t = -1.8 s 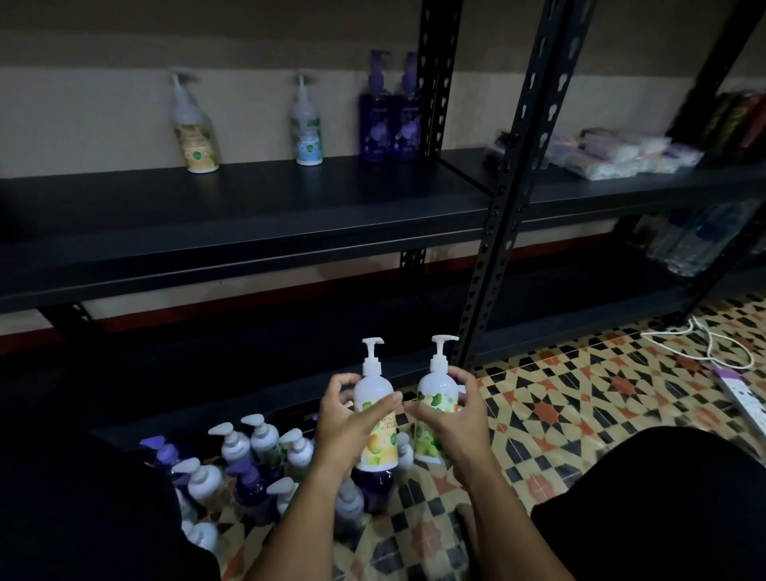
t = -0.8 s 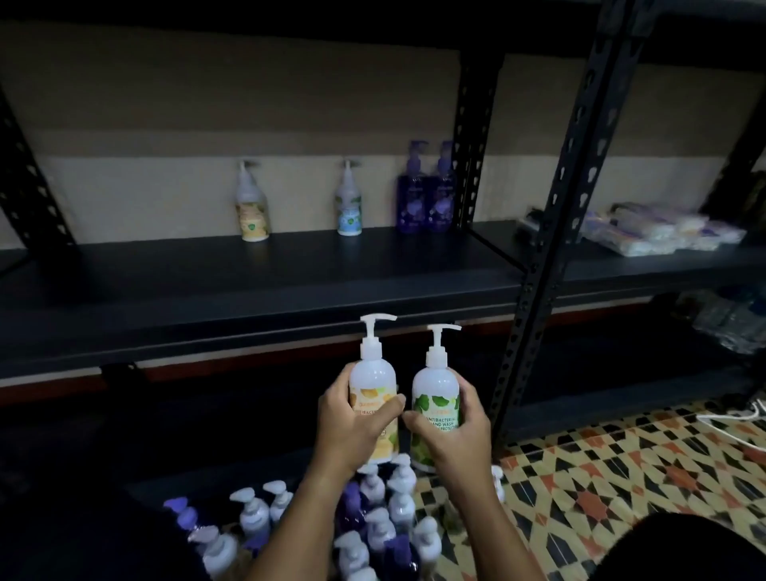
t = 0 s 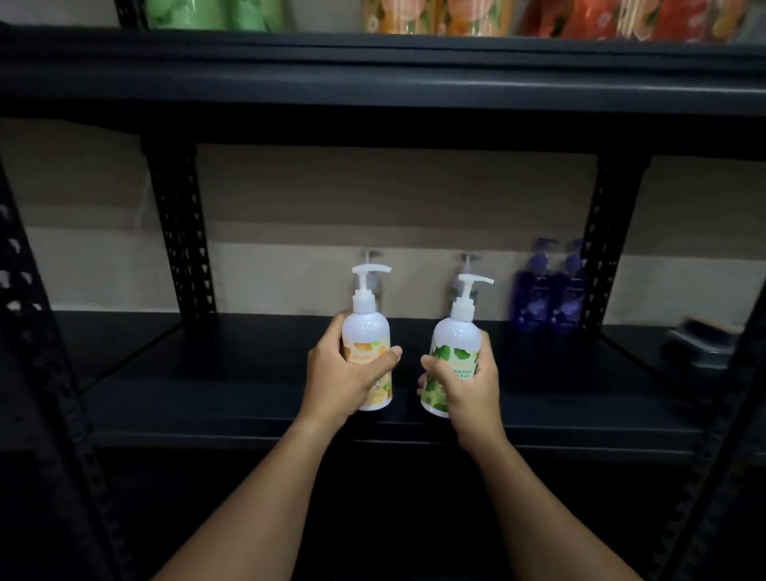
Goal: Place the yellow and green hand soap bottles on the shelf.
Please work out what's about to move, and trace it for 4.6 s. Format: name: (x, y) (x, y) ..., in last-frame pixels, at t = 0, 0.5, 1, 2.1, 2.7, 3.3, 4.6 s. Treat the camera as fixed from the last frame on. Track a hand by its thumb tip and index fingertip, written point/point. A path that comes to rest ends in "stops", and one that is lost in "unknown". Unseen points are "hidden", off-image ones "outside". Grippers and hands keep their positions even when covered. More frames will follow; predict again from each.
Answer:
yellow-label hand soap bottle: (367, 353) (376, 349) (385, 317) (393, 298) stops
green-label hand soap bottle: (454, 362) (444, 334) (441, 326) (435, 329) stops
left hand: (399, 351)/(375, 329) (402, 347)/(382, 320) (411, 334)/(378, 288) (405, 306)/(379, 282) (403, 298)/(379, 272) (403, 298)/(377, 276) (395, 301)/(374, 277)
right hand: (423, 360)/(447, 337) (417, 329)/(439, 314) (416, 322)/(436, 306) (410, 329)/(427, 310) stops

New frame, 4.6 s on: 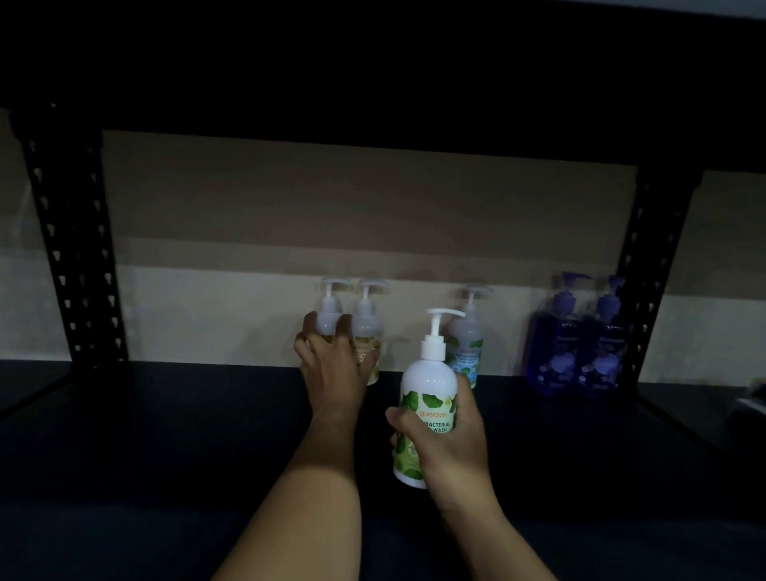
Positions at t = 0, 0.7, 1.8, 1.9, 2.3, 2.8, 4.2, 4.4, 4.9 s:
green-label hand soap bottle: (427, 416) (411, 411) (248, 361) (245, 355) (252, 340) (269, 338) (262, 338) (261, 338) (255, 340)
left hand: (373, 352)/(345, 318) (299, 422)/(305, 373) (213, 433)/(206, 396) (211, 430)/(205, 394) (209, 431)/(204, 393) (210, 429)/(205, 394) (211, 429)/(206, 393) (210, 430)/(206, 394) (211, 427)/(211, 399)
right hand: (388, 419)/(413, 383) (376, 408)/(406, 368) (205, 406)/(250, 362) (203, 398)/(249, 357) (216, 379)/(260, 346) (233, 373)/(281, 345) (230, 373)/(268, 349) (229, 374)/(265, 350) (232, 400)/(266, 364)

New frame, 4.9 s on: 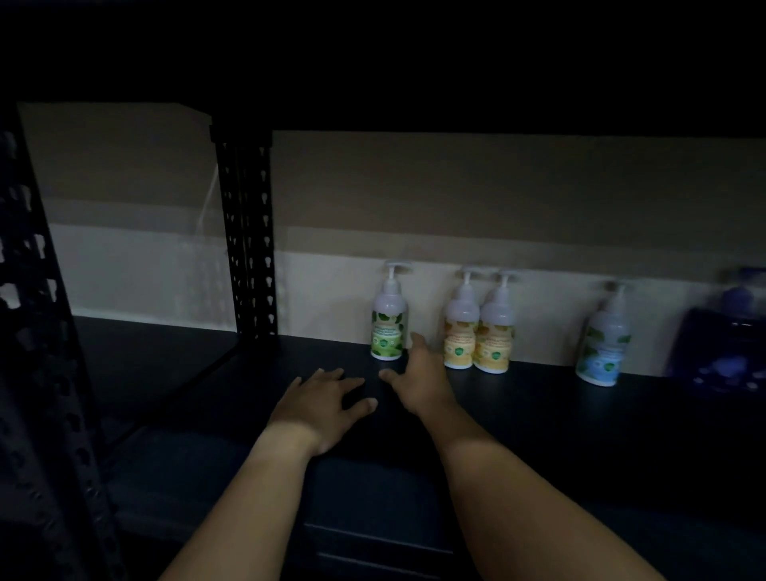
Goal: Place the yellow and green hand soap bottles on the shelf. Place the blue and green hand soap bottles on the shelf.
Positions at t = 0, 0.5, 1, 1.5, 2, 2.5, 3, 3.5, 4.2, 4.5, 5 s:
left hand: (377, 398)/(365, 374) (502, 513)/(507, 466) outside outside outside outside outside outside outside outside outside
right hand: (381, 376)/(406, 346) (530, 523)/(516, 473) outside outside outside outside outside outside outside outside outside

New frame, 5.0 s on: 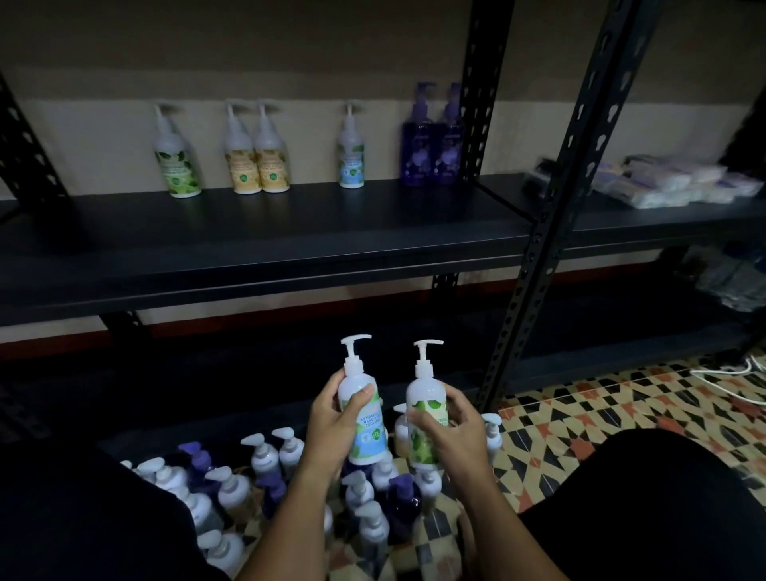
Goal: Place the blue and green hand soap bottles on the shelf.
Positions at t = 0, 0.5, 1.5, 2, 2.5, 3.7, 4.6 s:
blue-label hand soap bottle: (361, 414) (365, 406) (322, 194) (328, 194) (328, 180) (329, 156) (333, 152)
green-label hand soap bottle: (426, 418) (424, 404) (395, 182) (397, 173) stops
left hand: (372, 387)/(367, 377) (392, 398)/(371, 372) (354, 184)/(326, 165) (356, 199)/(318, 155) (344, 194)/(321, 163) (338, 173)/(306, 143) (343, 175)/(310, 125)
right hand: (408, 412)/(426, 385) (398, 408)/(421, 369) (369, 180)/(395, 158) (372, 169)/(394, 160) (373, 171)/(394, 154) (370, 173)/(389, 149) (369, 176)/(389, 151)

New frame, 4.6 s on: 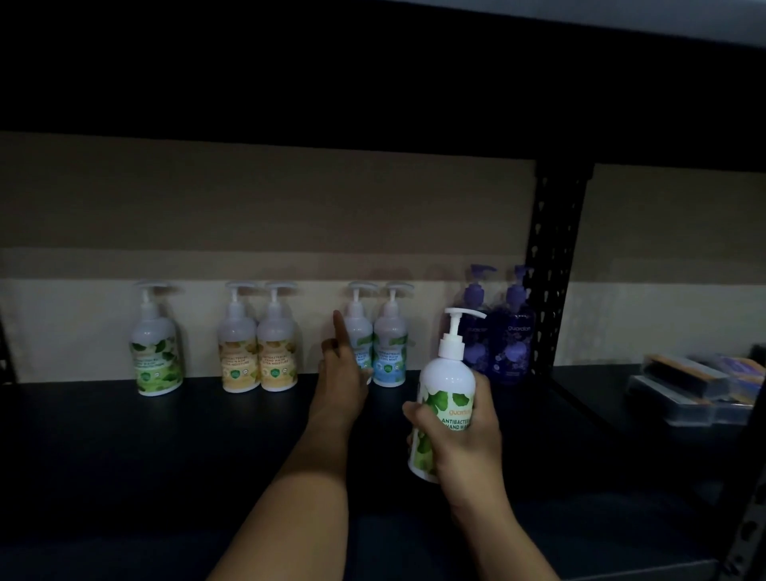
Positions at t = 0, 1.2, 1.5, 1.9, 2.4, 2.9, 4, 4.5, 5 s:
green-label hand soap bottle: (444, 412) (222, 447) (154, 421) (128, 385) (115, 359) (119, 351) stops
left hand: (370, 370)/(332, 310) (97, 541)/(140, 486) (34, 538)/(79, 477) (34, 512)/(73, 458) (59, 480)/(88, 435) (60, 479)/(90, 434) (61, 483)/(89, 438) (79, 501)/(100, 462) outside
right hand: (406, 409)/(437, 375) (165, 460)/(220, 393) (83, 443)/(156, 377) (74, 413)/(130, 344) (64, 380)/(127, 323) (77, 370)/(126, 314) (127, 385)/(169, 323) (127, 453)/(154, 393) outside

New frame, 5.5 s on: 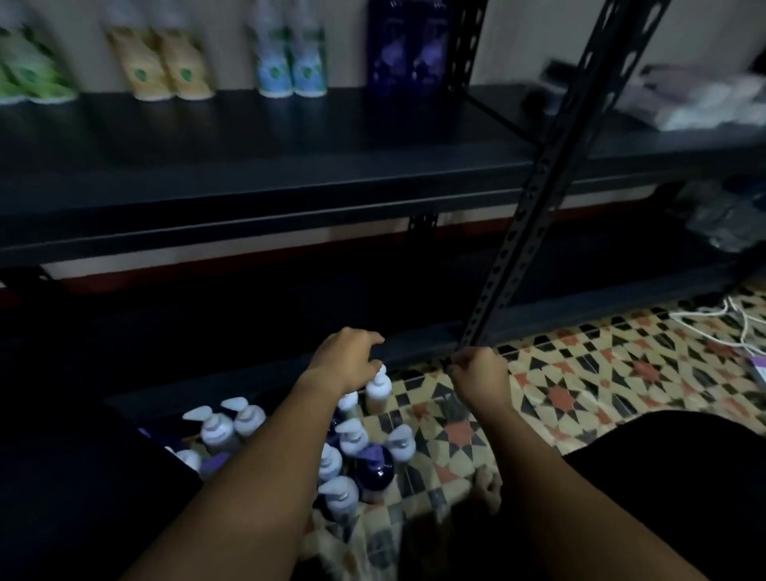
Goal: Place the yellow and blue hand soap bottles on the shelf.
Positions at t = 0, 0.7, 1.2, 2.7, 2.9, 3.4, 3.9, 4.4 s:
yellow-label hand soap bottle: (378, 392) (382, 387) (395, 383) (329, 444) (331, 429) (333, 436) (334, 421) (333, 421)
blue-label hand soap bottle: hidden (465, 392) (451, 386) (387, 444) (392, 436) (400, 438) (391, 429) (403, 440)
left hand: (379, 361)/(381, 335) (370, 385)/(375, 377) (395, 385)/(389, 368) (369, 421)/(330, 393) (356, 398)/(341, 385) (371, 415)/(341, 382) (356, 418)/(331, 380) (365, 416)/(333, 380)
right hand: (458, 369)/(451, 370) (466, 387)/(477, 385) (450, 387)/(451, 379) (375, 430)/(384, 391) (366, 415)/(383, 396) (390, 414)/(398, 401) (374, 428)/(383, 391) (370, 433)/(383, 417)

